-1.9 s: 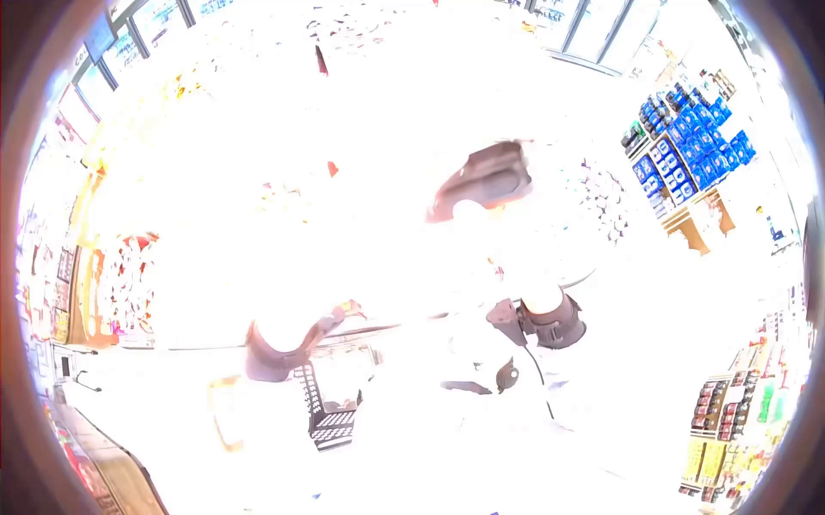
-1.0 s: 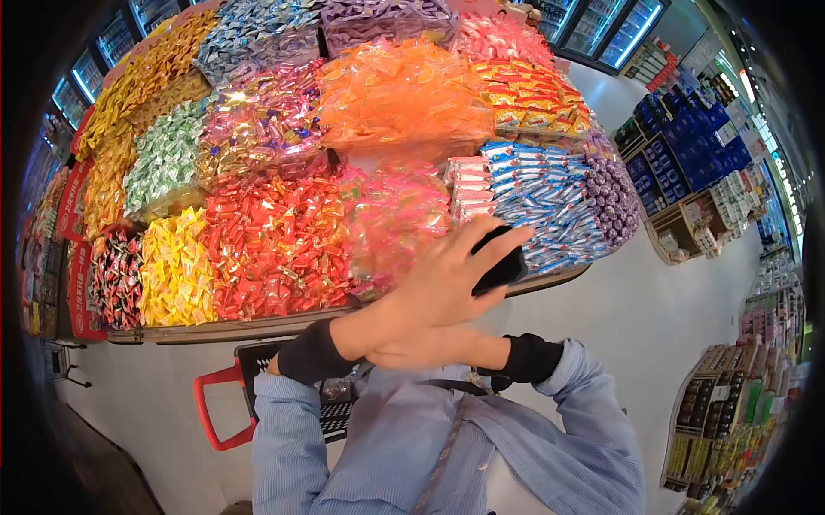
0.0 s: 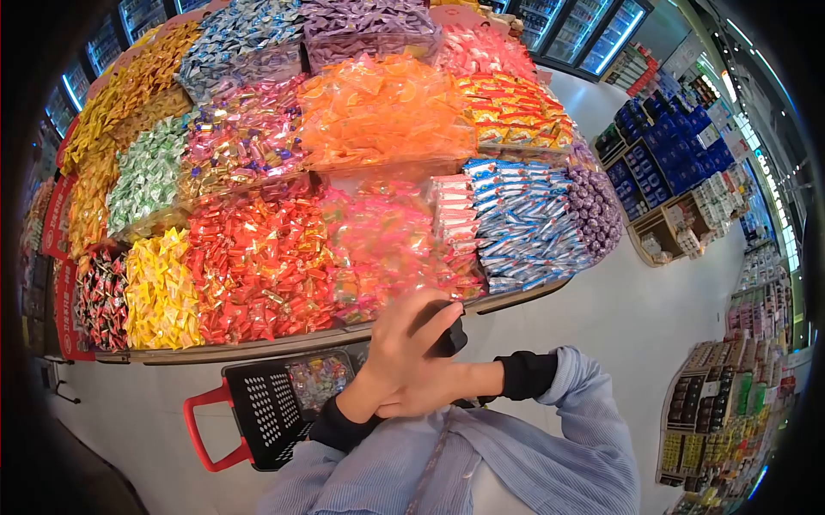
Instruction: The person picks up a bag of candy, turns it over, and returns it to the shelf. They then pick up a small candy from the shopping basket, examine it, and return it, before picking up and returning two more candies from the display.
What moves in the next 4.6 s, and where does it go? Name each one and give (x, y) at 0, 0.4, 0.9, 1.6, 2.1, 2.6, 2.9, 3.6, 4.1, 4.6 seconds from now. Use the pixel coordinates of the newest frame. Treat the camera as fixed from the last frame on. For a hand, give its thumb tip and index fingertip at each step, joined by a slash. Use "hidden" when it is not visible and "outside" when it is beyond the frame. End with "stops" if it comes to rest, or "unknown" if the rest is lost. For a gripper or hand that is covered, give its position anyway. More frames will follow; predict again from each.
small black handheld device: (442, 331) (441, 332) (401, 282) (428, 293) (441, 305) (440, 316) (441, 330) (426, 318) (402, 332) (366, 356)
left hand: (448, 335)/(455, 307) (452, 337)/(459, 310) (415, 293)/(389, 247) (429, 310)/(427, 269) (441, 326)/(444, 281) (441, 340)/(433, 292) (449, 354)/(438, 301) (475, 392)/(482, 354) (482, 391)/(499, 371) (453, 419)/(470, 404)
right hand: (396, 407)/(391, 403) (395, 407)/(389, 404) (436, 351)/(422, 319) (444, 299)/(442, 276) (441, 300)/(444, 273) (445, 316)/(446, 283) (443, 364)/(437, 290) (437, 346)/(416, 291) (413, 358)/(387, 307) (373, 377)/(357, 332)

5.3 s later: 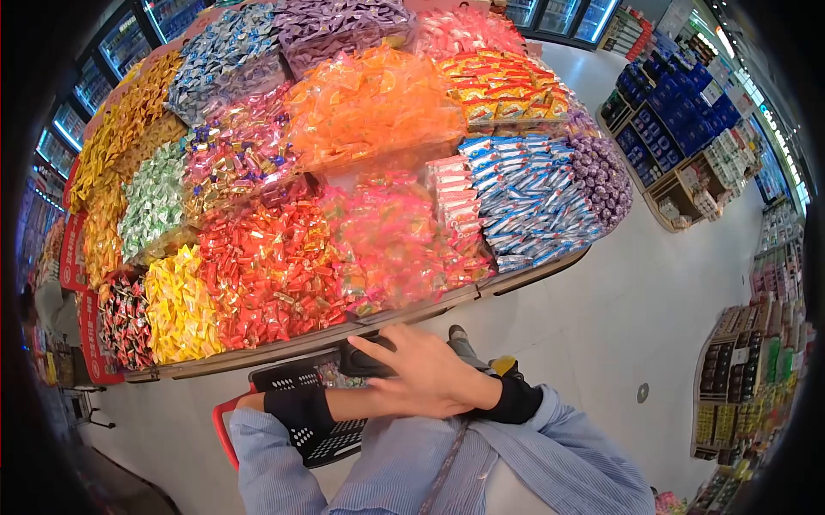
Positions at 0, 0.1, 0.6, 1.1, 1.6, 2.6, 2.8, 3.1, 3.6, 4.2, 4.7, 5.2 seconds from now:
small black handheld device: (369, 357) (369, 357) (368, 360) (369, 365) (427, 303) (441, 311) (438, 314) (439, 334) (436, 324) (425, 332) (425, 336) (420, 331)
left hand: (444, 403)/(462, 384) (448, 398)/(465, 379) (456, 389)/(474, 370) (455, 392)/(474, 374) (429, 379)/(453, 361) (431, 330)/(438, 303) (431, 328)/(432, 295) (427, 343)/(434, 312) (419, 331)/(428, 317) (415, 292)/(442, 304) (420, 296)/(442, 303) (428, 316)/(433, 300)
right hand: (378, 380)/(358, 336) (379, 380)/(357, 336) (379, 385)/(360, 340) (381, 389)/(358, 345) (432, 330)/(434, 273) (432, 336)/(438, 270) (433, 339)/(436, 275) (436, 362)/(424, 296) (443, 341)/(439, 300) (436, 321)/(439, 306) (441, 335)/(433, 314) (440, 329)/(437, 315)

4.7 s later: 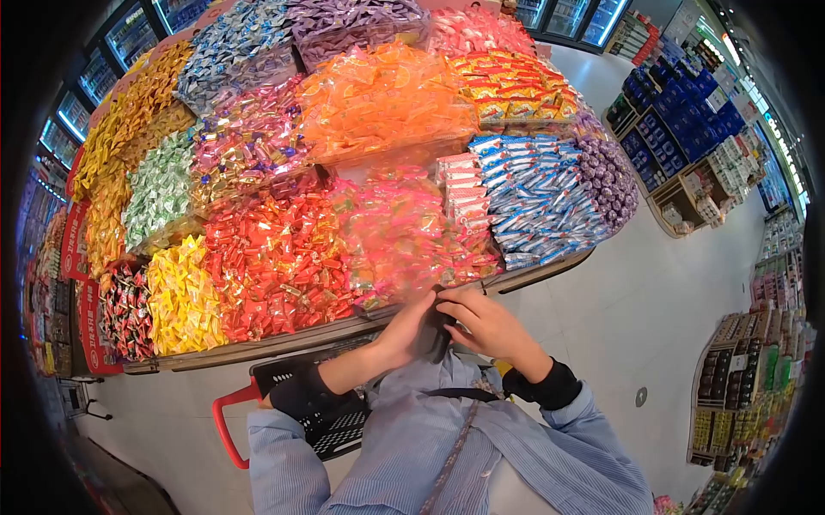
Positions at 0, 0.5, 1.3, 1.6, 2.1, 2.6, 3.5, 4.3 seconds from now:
small black handheld device: (436, 330) (431, 325) (419, 338) (394, 342) (374, 373) (383, 367) (399, 371) (402, 389)
left hand: (431, 290)/(452, 298) (440, 310)/(444, 294) (426, 321)/(431, 312) (403, 328)/(407, 317) (380, 361)/(380, 353) (389, 380)/(382, 366) (403, 372)/(401, 370) (392, 412)/(402, 374)
right hand: (452, 329)/(444, 307) (451, 323)/(449, 309) (439, 330)/(439, 320) (437, 337)/(436, 332) (398, 379)/(397, 378) (410, 378)/(406, 374) (399, 361)/(399, 357) (401, 368)/(402, 364)

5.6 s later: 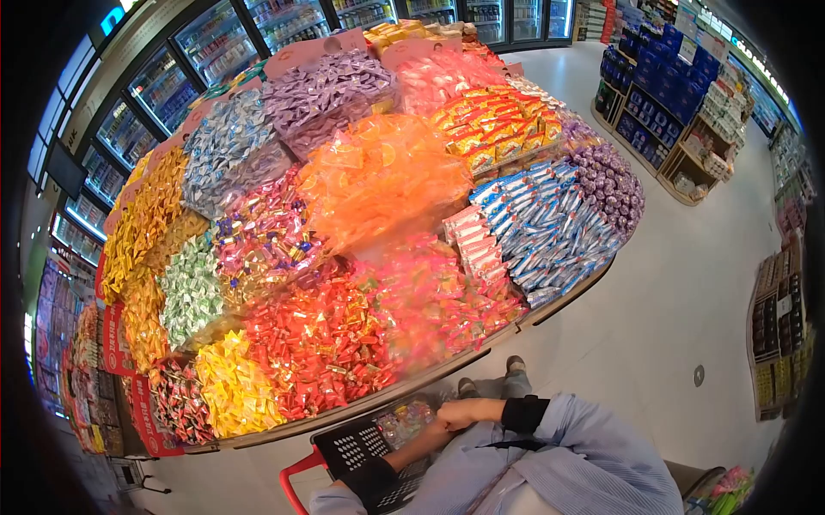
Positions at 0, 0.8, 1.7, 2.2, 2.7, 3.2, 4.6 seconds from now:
left hand: (463, 428)/(466, 419) (399, 408)/(396, 408) (455, 476)/(449, 476) (462, 484)/(457, 483) (445, 502)/(443, 501) (448, 489)/(445, 487) (439, 462)/(436, 461)
right hand: (450, 430)/(446, 426) (539, 368)/(535, 367) (573, 396)/(567, 399) (544, 414)/(542, 418) (491, 428)/(492, 429) (460, 432)/(462, 433) (433, 431)/(435, 433)

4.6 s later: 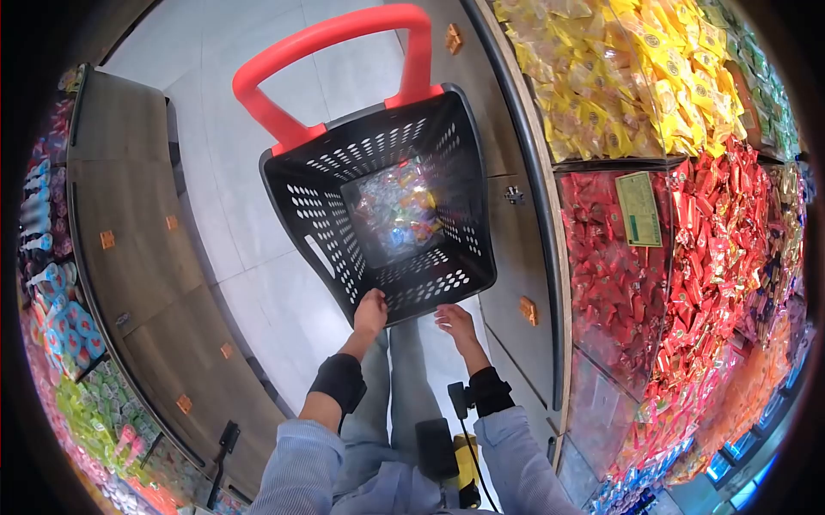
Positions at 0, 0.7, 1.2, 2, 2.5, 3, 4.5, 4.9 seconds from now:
blue and white QQ candy bag: (401, 236) (401, 236) (401, 236) (401, 236) (401, 236) (401, 236) outside outside
left hand: (381, 303)/(382, 297) (384, 305)/(383, 298) (390, 260)/(386, 258) (392, 229)/(392, 223) (397, 237)/(394, 229) (404, 247)/(399, 239) outside outside
right hand: (445, 309)/(438, 307) (435, 317)/(428, 316) (466, 280)/(460, 278) (458, 253)/(450, 250) (459, 249)/(451, 248) (459, 253)/(450, 250) outside outside

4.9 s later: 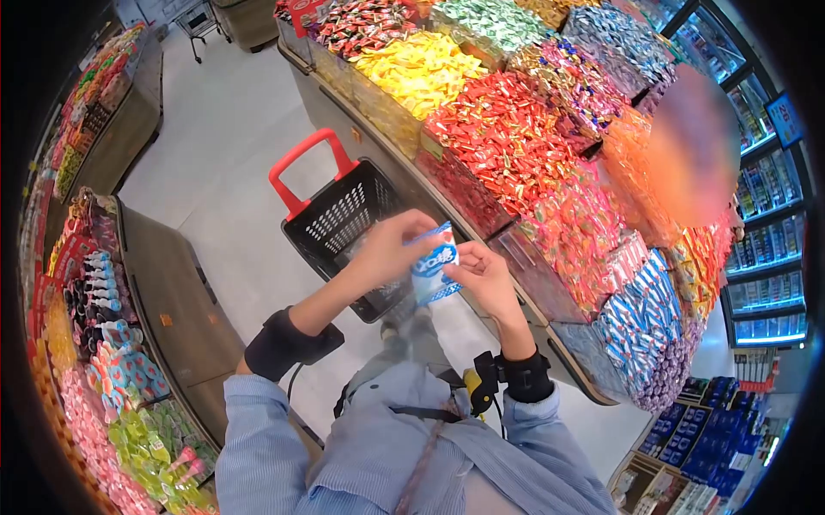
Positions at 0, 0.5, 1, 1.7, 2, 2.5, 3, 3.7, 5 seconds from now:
blue and white QQ candy bag: (434, 264) (504, 272) (596, 324) (644, 354) (661, 381) (671, 386) (680, 380) (686, 346) (690, 349)
left hand: (439, 244)/(433, 233) (489, 258)/(490, 250) (574, 304)/(570, 293) (624, 336)/(620, 331) (645, 351)/(645, 347) (661, 373)/(658, 366) (667, 364)/(665, 355) (675, 337)/(674, 334) (678, 339)/(680, 334)
right hand: (447, 268)/(447, 254) (511, 286)/(517, 264) (590, 331)/(593, 313) (632, 359)/(636, 344) (653, 377)/(649, 362) (665, 392)/(659, 377) (673, 384)/(672, 371) (673, 356)/(671, 349) (680, 359)/(676, 350)

